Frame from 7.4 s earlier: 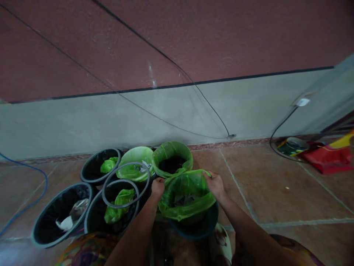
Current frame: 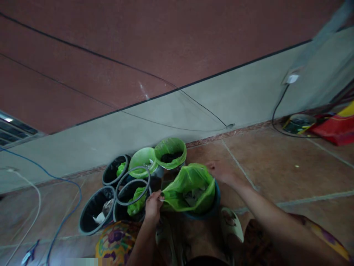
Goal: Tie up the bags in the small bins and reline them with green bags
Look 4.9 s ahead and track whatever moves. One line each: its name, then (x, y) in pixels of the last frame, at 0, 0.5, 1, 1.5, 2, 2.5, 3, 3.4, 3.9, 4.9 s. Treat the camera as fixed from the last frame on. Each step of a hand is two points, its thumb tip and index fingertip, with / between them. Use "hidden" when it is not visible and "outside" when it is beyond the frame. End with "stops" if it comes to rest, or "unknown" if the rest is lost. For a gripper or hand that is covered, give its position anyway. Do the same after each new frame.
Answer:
green trash bag with white drawstring: (190, 189) (195, 187) (195, 206) (197, 199) (194, 194) (192, 196) (193, 194) (193, 197) (196, 197) (193, 193)
left hand: (161, 192)/(159, 197) (168, 182)/(168, 187) (193, 177)/(195, 176) (195, 189)/(197, 188) (184, 183)/(187, 188) (177, 183)/(180, 187) (180, 184)/(182, 185) (177, 182)/(180, 183) (178, 183)/(181, 185) (179, 176)/(182, 179)

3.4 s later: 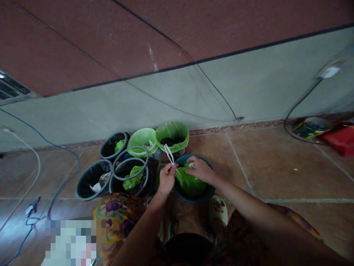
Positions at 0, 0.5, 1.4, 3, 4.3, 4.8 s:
right hand: (186, 171)/(185, 164) (183, 175)/(182, 175) (200, 178)/(203, 182) (193, 170)/(195, 174) (194, 159)/(193, 161) (199, 156)/(199, 159)

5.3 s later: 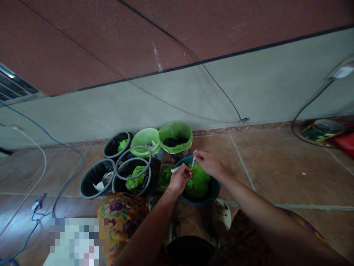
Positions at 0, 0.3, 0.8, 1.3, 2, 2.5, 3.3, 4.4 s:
green trash bag with white drawstring: (197, 181) (196, 186) (196, 186) (196, 186) (198, 187) (195, 188) (194, 187) (196, 183)
left hand: (187, 165)/(187, 169) (194, 172)/(192, 170) (190, 168)/(190, 169) (189, 169)/(186, 168) (186, 172)/(190, 170) (188, 174)/(189, 176) (187, 180)/(185, 178) (183, 181)/(185, 182)
right hand: (196, 159)/(192, 158) (189, 166)/(184, 167) (190, 171)/(185, 159) (191, 169)/(187, 169) (193, 170)/(188, 166) (191, 172)/(187, 171) (188, 178)/(185, 179) (196, 170)/(193, 171)

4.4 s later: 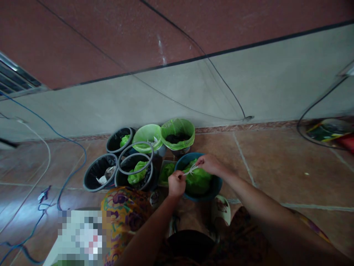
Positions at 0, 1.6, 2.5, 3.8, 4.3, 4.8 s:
left hand: (184, 177)/(186, 178) (189, 176)/(188, 171) (193, 174)/(193, 173) (194, 174)/(195, 175) (194, 178)/(194, 175) (189, 176)/(188, 171)
right hand: (199, 167)/(195, 167) (201, 177)/(199, 174) unknown

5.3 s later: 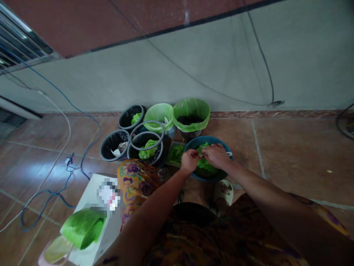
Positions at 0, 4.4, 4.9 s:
green trash bag with white drawstring: (206, 163) (214, 121) (212, 125)
left hand: (199, 157)/(199, 155) (196, 132)/(197, 133) unknown
right hand: (205, 156)/(204, 157) (212, 125)/(212, 126) unknown

